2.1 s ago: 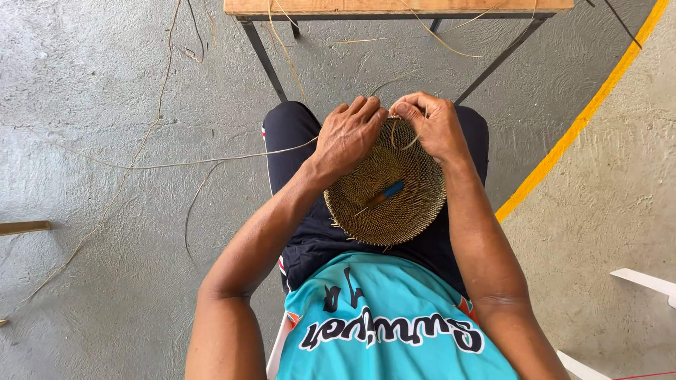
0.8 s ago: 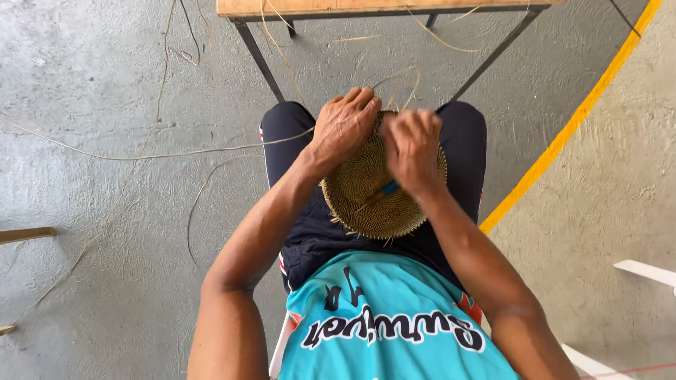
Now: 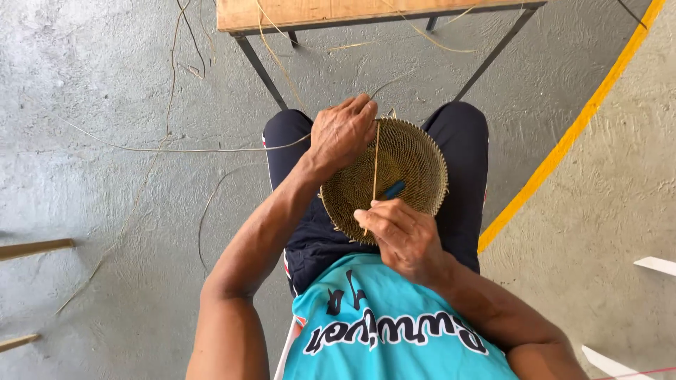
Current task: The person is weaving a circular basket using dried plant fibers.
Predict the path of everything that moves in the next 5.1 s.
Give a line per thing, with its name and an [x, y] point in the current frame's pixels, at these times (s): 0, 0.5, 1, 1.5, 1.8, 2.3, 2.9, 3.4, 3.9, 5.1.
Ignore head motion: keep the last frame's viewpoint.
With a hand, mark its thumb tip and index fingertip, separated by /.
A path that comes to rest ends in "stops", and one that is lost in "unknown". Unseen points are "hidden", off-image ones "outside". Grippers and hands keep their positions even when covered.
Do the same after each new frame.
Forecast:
short tan weaving fiber: [376, 169] [393, 145] [397, 143] [397, 142] [398, 138] [394, 135] [396, 85] [378, 141] [385, 161] [396, 149]
long thin plant fiber: [195, 150] [218, 181] [190, 179] [195, 180] [196, 180] [192, 174] [198, 169] [213, 182] [211, 179] [199, 185]
right hand: [369, 219]/[360, 210] [404, 98]/[401, 87] [393, 96]/[397, 93] [392, 98]/[393, 97] [387, 99]/[388, 99] [380, 108]/[379, 112] [380, 124]/[384, 117] [378, 167]/[374, 162] [400, 201]/[400, 201] [379, 109]/[382, 105]

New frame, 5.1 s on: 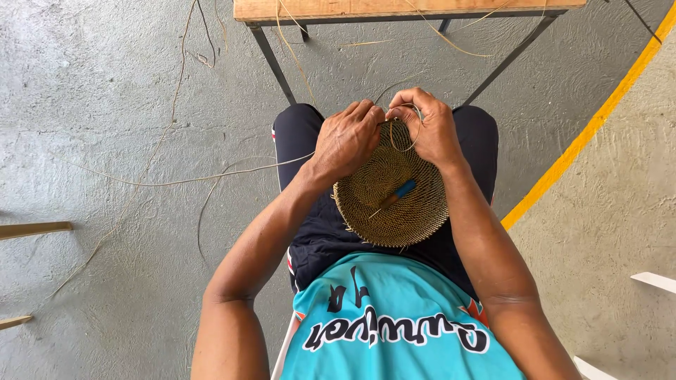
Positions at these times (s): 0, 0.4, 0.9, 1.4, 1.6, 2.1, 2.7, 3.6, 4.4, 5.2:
short tan weaving fiber: [407, 149] [404, 140] [405, 80] [385, 126] [390, 138] [389, 149] [409, 156] [411, 165] [413, 161] [416, 114]
long thin plant fiber: [206, 177] [208, 177] [206, 173] [218, 180] [215, 177] [222, 182] [241, 132] [241, 146] [237, 151] [244, 138]
left hand: [379, 123]/[377, 118] [378, 125]/[378, 118] [372, 123]/[373, 114] [380, 123]/[376, 117] [380, 124]/[373, 118] [378, 121]/[372, 116] [389, 138]/[394, 124] [392, 143]/[393, 131] [392, 142]/[394, 130] [388, 130]/[389, 122]
right hand: [391, 108]/[395, 104] [389, 113]/[389, 110] [384, 123]/[389, 112] [378, 161]/[391, 129] [379, 154]/[396, 140] [387, 189]/[379, 184] [415, 111]/[412, 103] [408, 124]/[414, 120] [407, 123]/[408, 120] [390, 156]/[397, 148]

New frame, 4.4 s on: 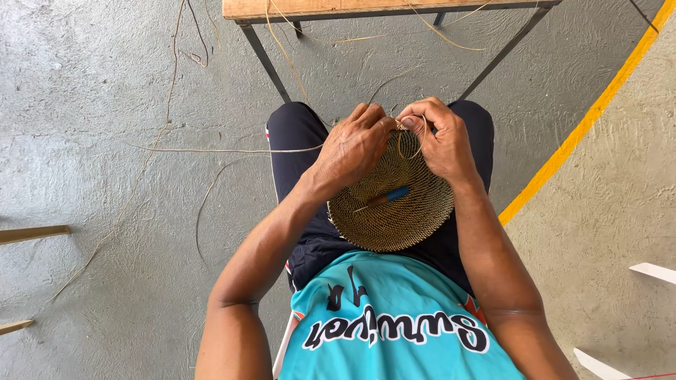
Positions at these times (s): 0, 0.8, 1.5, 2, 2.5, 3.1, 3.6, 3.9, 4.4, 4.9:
round woven basket: [391, 191] [392, 187] [394, 191] [399, 189] [408, 198] [415, 199] [416, 204] [409, 202] [396, 200] [394, 199]
short tan weaving fiber: [411, 156] [413, 109] [394, 143] [395, 171] [409, 201] [409, 201] [409, 201] [409, 201] [409, 201] [418, 145]
long thin plant fiber: [232, 150] [239, 136] [247, 142] [258, 154] [266, 150] [267, 177] [281, 173] [266, 157] [241, 164] [231, 139]
left hand: [389, 137]/[390, 125] [384, 125]/[386, 117] [389, 137]/[387, 127] [390, 133]/[378, 131] [385, 177]/[391, 161] [394, 159]/[394, 147] [400, 156]/[399, 144] [404, 162]/[406, 145] [389, 156]/[388, 142] [399, 151]/[402, 137]
right hand: [403, 118]/[404, 115] [388, 152]/[394, 143] [387, 165]/[388, 152] [384, 228]/[381, 220] [489, 172]/[495, 165] [443, 165]/[456, 156] [444, 165]/[456, 160] [418, 161]/[425, 148] [411, 153]/[418, 147] [431, 145]/[435, 140]

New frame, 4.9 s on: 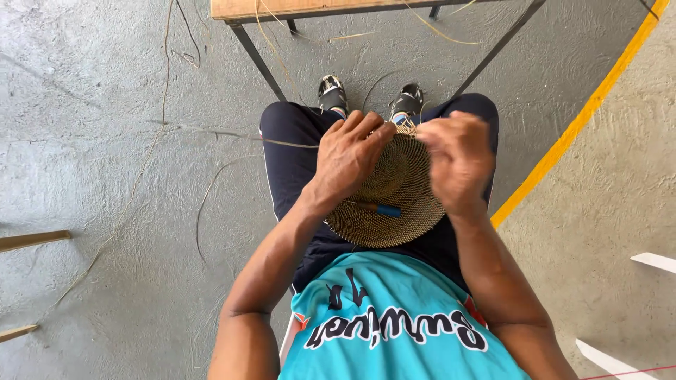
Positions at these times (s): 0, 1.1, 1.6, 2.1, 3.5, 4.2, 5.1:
short tan weaving fiber: [408, 135] [415, 162] [415, 162] [415, 156] [424, 91] [404, 151] [419, 139]
long thin plant fiber: [217, 132] [211, 133] [198, 128] [197, 126] [191, 114] [191, 109] [189, 124]
left hand: [390, 141]/[393, 127] [384, 153]/[396, 128] [383, 152]/[395, 127] [384, 148]/[394, 128] [390, 127]/[397, 109] [400, 127]/[395, 115] [391, 133]/[401, 112]
right hand: [422, 135]/[426, 130] [422, 126]/[423, 120] [420, 126]/[422, 121] [415, 123]/[416, 118] [400, 126]/[406, 122] [399, 179]/[387, 175] [424, 105]/[426, 101]

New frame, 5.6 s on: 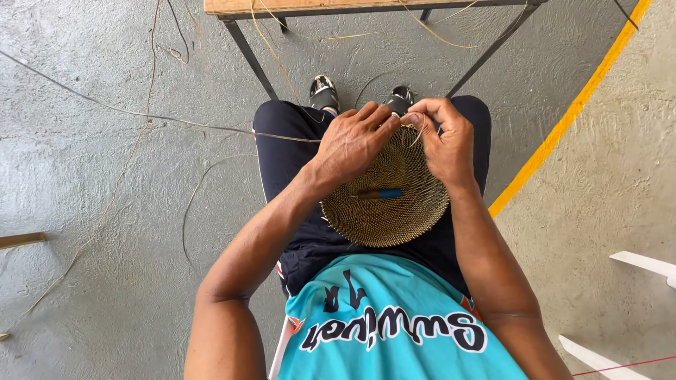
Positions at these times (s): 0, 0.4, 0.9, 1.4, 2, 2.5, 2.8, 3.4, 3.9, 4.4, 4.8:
short tan weaving fiber: [416, 137] [415, 128] [410, 119] [413, 121] [399, 143] [402, 148] [411, 138] [405, 136] [402, 123] [386, 116] [387, 148]
long thin plant fiber: [185, 122] [188, 123] [179, 124] [185, 140] [184, 133] [216, 143] [210, 146] [194, 148] [196, 148] [190, 153] [204, 159]
left hand: [385, 136]/[396, 116] [384, 131]/[394, 116] [379, 130]/[390, 112] [386, 128]/[394, 115] [389, 130]/[386, 118] [387, 127]/[387, 117] [377, 134]/[390, 118] [374, 132]/[386, 109] [376, 131]/[386, 115] [375, 121]/[376, 113] [381, 128]/[374, 115]
right hand: [412, 112]/[413, 109] [403, 112]/[404, 112] [408, 120]/[400, 109] [407, 133]/[418, 129] [399, 174]/[397, 172] [399, 191]/[400, 187] [427, 105]/[426, 95] [398, 110]/[403, 106] [395, 115]/[393, 111] [386, 125]/[387, 118] [391, 183]/[386, 183]

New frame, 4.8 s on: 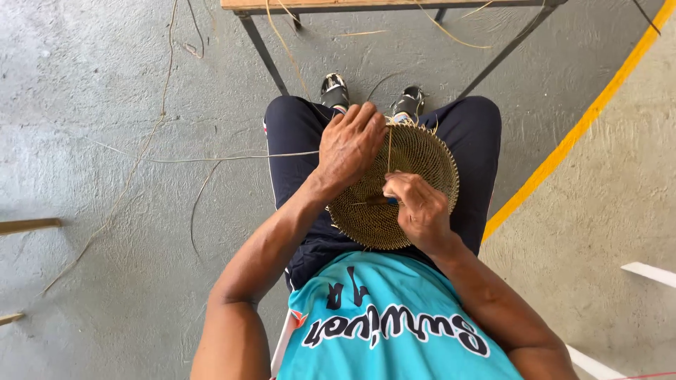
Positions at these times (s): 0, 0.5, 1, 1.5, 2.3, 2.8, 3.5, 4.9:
short tan weaving fiber: [390, 152] [391, 170] [391, 170] [391, 170] [391, 170] [391, 170] [391, 170] [419, 133]
long thin plant fiber: [211, 159] [184, 143] [188, 142] [205, 161] [171, 172] [175, 179] [238, 151] [237, 165]
left hand: [386, 132]/[379, 119] [387, 143]/[388, 127] [385, 155]/[385, 142] [376, 149]/[370, 138] [376, 154]/[363, 149] [373, 153]/[365, 141] [378, 144]/[388, 128] [387, 146]/[392, 131]
right hand: [395, 186]/[389, 187] [401, 139]/[407, 129] [405, 140]/[413, 137] [399, 140]/[409, 134] [395, 138]/[405, 133] [401, 147]/[411, 122] [408, 136]/[409, 126] [423, 113]/[425, 110]

